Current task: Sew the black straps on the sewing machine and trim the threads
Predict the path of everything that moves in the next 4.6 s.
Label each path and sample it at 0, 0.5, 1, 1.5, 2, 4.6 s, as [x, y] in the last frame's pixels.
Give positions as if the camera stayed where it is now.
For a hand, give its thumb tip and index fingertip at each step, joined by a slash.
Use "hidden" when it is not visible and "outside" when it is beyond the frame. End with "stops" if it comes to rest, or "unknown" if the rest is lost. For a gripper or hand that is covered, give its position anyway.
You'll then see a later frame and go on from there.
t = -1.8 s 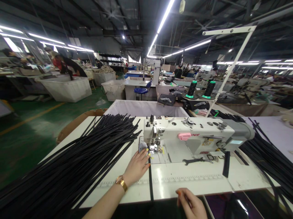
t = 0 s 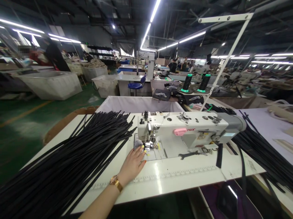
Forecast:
black strap: hidden hidden [148, 175] [146, 167] [145, 167] [147, 161]

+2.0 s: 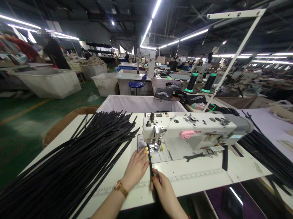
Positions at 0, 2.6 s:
black strap: [151, 170] [152, 164]
left hand: [148, 161]/[150, 153] [133, 153]/[135, 155]

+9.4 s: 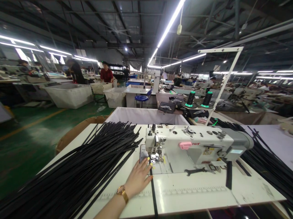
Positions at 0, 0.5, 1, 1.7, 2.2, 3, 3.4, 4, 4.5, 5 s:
black strap: [153, 190] [154, 190] [153, 187] [151, 169] [150, 159] hidden hidden hidden hidden hidden
left hand: [151, 176]/[153, 164] [151, 176]/[153, 165] [151, 176]/[153, 165] [151, 176]/[153, 164] [150, 176]/[153, 164] [145, 159]/[148, 157] [148, 153]/[151, 154] stops

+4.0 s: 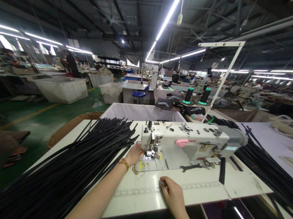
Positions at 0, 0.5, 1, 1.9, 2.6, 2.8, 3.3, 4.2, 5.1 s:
small metal thread snips: [162, 182] [161, 183] [161, 179] hidden hidden hidden hidden hidden [150, 167]
right hand: [164, 183]/[161, 180] [163, 183]/[160, 181] [161, 180]/[160, 176] [150, 156]/[149, 157] [148, 156]/[148, 159] [148, 157]/[148, 159] [148, 157]/[148, 159] [148, 156]/[147, 159] [152, 170]/[151, 168]

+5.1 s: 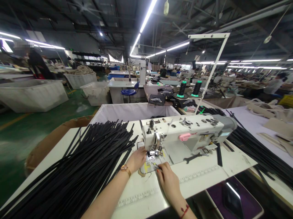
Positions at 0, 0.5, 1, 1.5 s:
left hand: [145, 155]/[149, 153] [140, 150]/[144, 148] [156, 142]/[157, 142] [150, 133]/[150, 134]

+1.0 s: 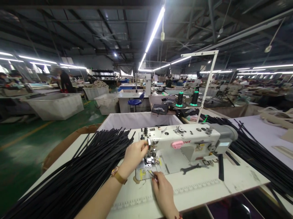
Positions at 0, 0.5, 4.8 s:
left hand: [147, 146]/[148, 147] [137, 137]/[137, 137] [154, 159]/[151, 161]

